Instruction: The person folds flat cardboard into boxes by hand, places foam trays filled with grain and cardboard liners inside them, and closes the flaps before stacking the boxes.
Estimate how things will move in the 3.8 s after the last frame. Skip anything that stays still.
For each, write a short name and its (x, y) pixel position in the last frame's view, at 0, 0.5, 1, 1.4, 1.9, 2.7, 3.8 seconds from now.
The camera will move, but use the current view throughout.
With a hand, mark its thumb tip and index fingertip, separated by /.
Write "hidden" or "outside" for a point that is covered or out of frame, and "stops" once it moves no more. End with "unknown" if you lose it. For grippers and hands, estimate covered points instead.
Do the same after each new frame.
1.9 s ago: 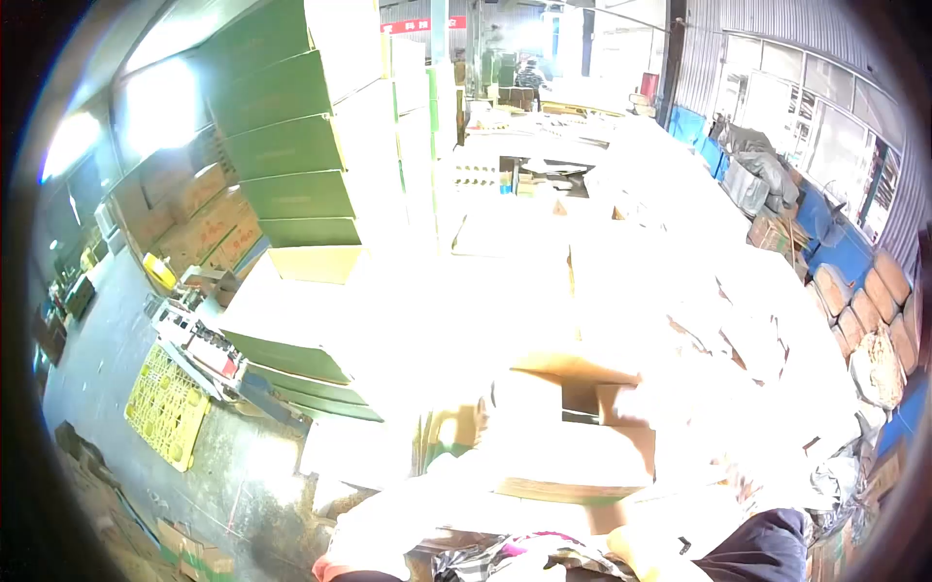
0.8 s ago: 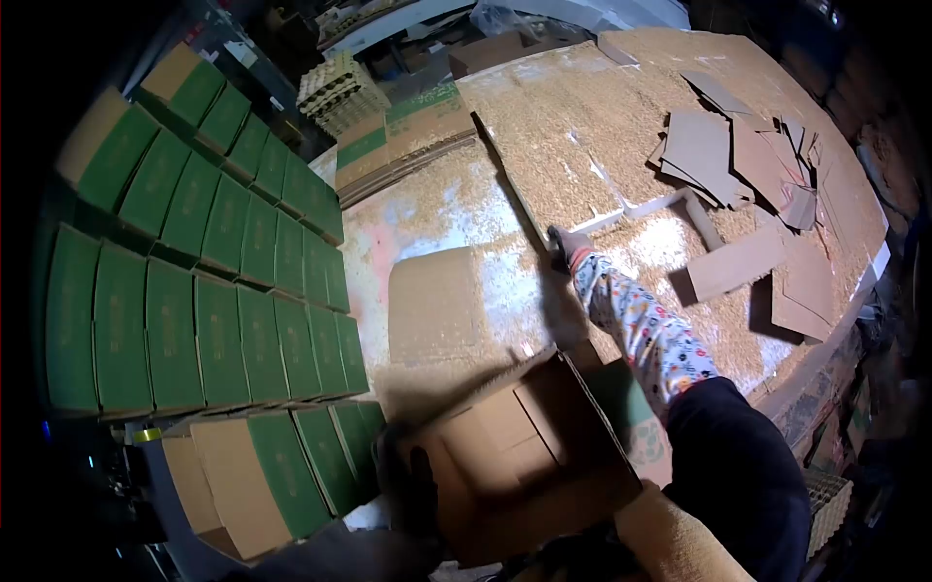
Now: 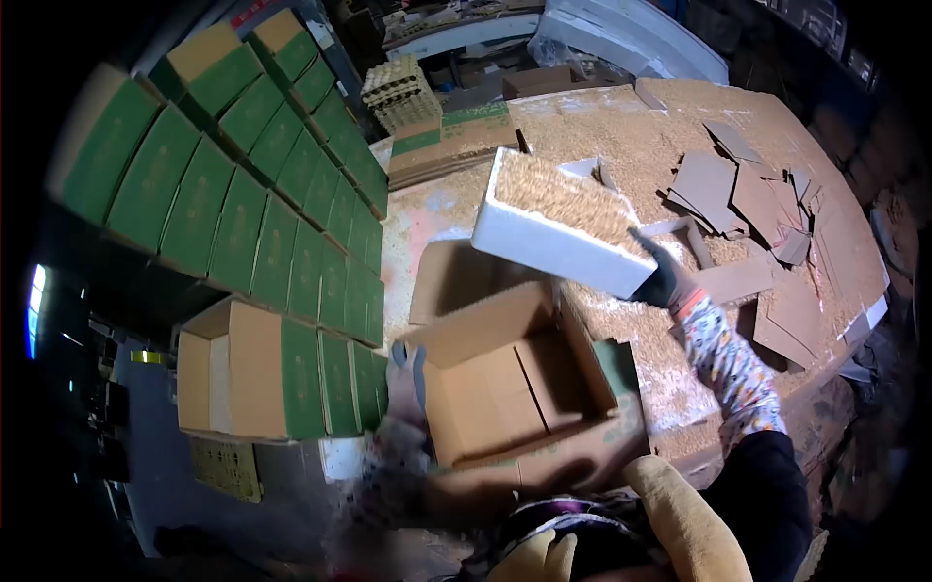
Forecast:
green and brown cardboard box: (502, 381) (481, 434) (563, 365) (543, 362) (591, 433) (591, 433) (562, 357)
white foam tray of grain: (565, 226) (556, 350) (568, 363) (568, 363) (568, 363) (568, 363) hidden
creased cardboard liner sheet: (459, 279) (459, 279) (471, 274) (478, 235) (543, 205) (539, 333) (541, 366)
left hand: (431, 358)/(424, 335) (449, 300)/(478, 294) (447, 287)/(413, 281) (448, 235)/(440, 229) (491, 251)/(464, 215) (462, 218)/(436, 187) (520, 381)/(493, 369)
right hand: (632, 247)/(621, 235) (633, 352)/(633, 352) (611, 360)/(622, 332) (628, 361)/(642, 323) (649, 219)/(642, 193) (610, 410)/(584, 398) (616, 347)/(621, 317)

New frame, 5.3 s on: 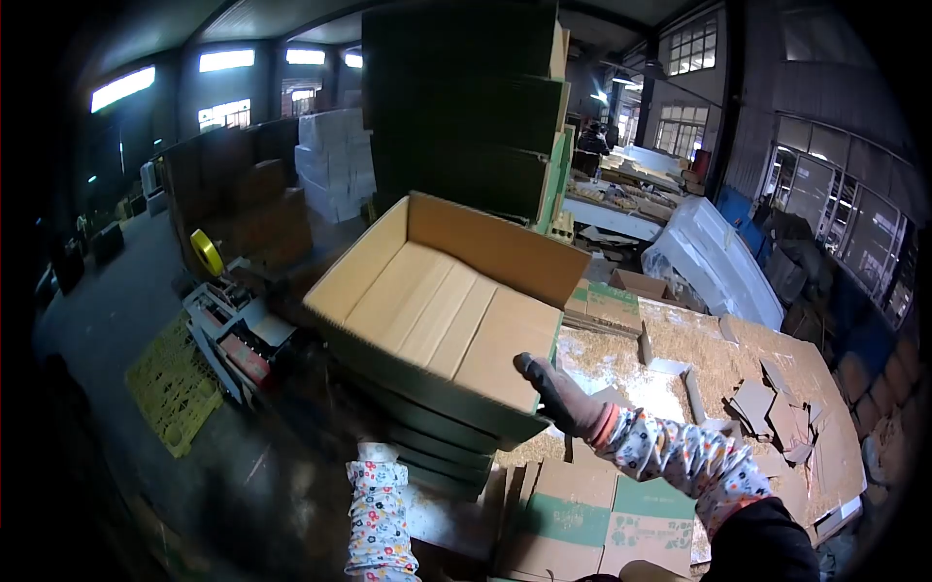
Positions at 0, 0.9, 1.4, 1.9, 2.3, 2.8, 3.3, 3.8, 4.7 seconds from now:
green and brown cardboard box: (444, 320) (462, 339) stops
green and brown cardboard box: (604, 524) (604, 524) (700, 504) (665, 493) (659, 507) (643, 487) (663, 500) stops
left hand: (336, 383)/(331, 364) (437, 473)/(410, 458) (676, 491)/(664, 478) (701, 535)/(690, 519) (648, 502)/(628, 459) (625, 509)/(622, 490) (683, 492)/(664, 454) (683, 499)/(662, 459) (676, 499)/(659, 462)
right hand: (526, 381)/(520, 358) (631, 480)/(625, 466) (793, 487)/(789, 485) (719, 465)/(743, 439) (719, 536)/(728, 492) (715, 500)/(704, 496) (769, 473)/(767, 460) (773, 558)/(753, 568) (797, 574)/outside

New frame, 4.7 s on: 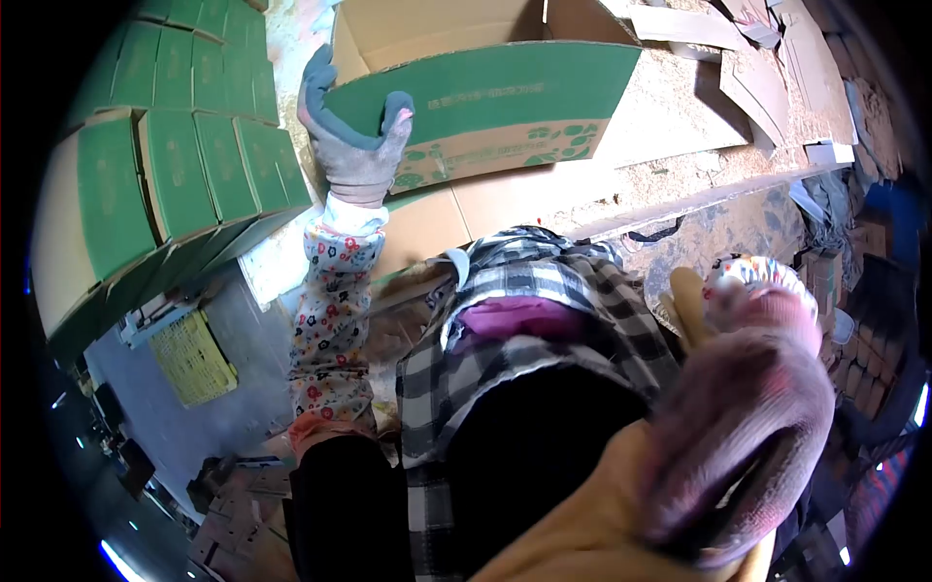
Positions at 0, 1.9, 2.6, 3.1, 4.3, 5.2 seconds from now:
green and brown cardboard box: (481, 87) (495, 58) (512, 132) (477, 111) (490, 86) hidden
white foam tray of grain: hidden outside (475, 29) (466, 102) hidden hidden
cardboard liner sheet: hidden hidden (706, 132) (698, 127) (465, 100) hidden
left hand: (427, 107)/(326, 70) (354, 58)/(358, 25) (328, 23)/(353, 10) (351, 72)/(340, 45) (411, 92)/(390, 100) (94, 357)/(92, 339)
right hand: (711, 525)/(662, 529) (730, 27)/(704, 8) outside (689, 139)/(725, 133) (564, 75)/(570, 53) unknown

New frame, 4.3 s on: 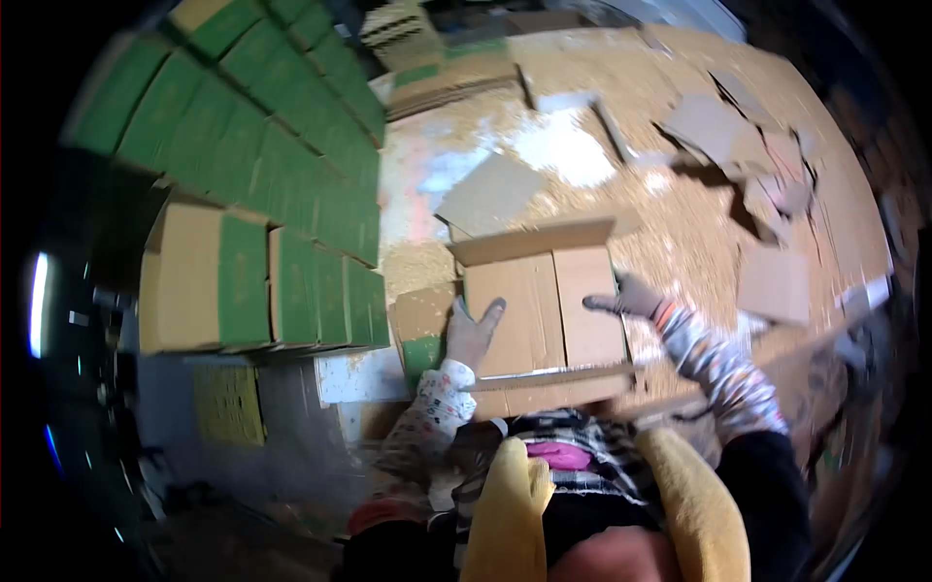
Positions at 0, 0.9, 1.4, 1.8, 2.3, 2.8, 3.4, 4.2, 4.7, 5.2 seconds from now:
green and brown cardboard box: (542, 308) (142, 271) (153, 276) stops
green and brown cardboard box: (430, 327) (430, 327) (430, 327) (518, 370) (510, 315) (485, 357) (516, 323) (504, 288) (502, 308) (530, 339)
white foam tray of grain: (641, 128) (641, 128) (641, 128) (641, 128) (641, 128) (641, 128) (641, 128) (632, 151) (608, 173) (486, 281)
left hand: (485, 302)/(470, 298) (170, 362)/(172, 347) (397, 403)/(356, 391) (377, 400)/(385, 373) (516, 405)/(497, 369) (443, 344)/(409, 317) (434, 290)/(418, 267) (439, 282)/(429, 261) (401, 279)/(403, 274) (409, 239)/(419, 230)
right hand: (600, 300)/(614, 271) (171, 304)/(153, 262) (602, 343)/(630, 314) (703, 290)/(707, 262) (552, 280)/(581, 210) (565, 371)/(557, 310) (566, 276)/(569, 241) (653, 184)/(651, 185) (669, 210)/(653, 201) (557, 273)/(554, 270)

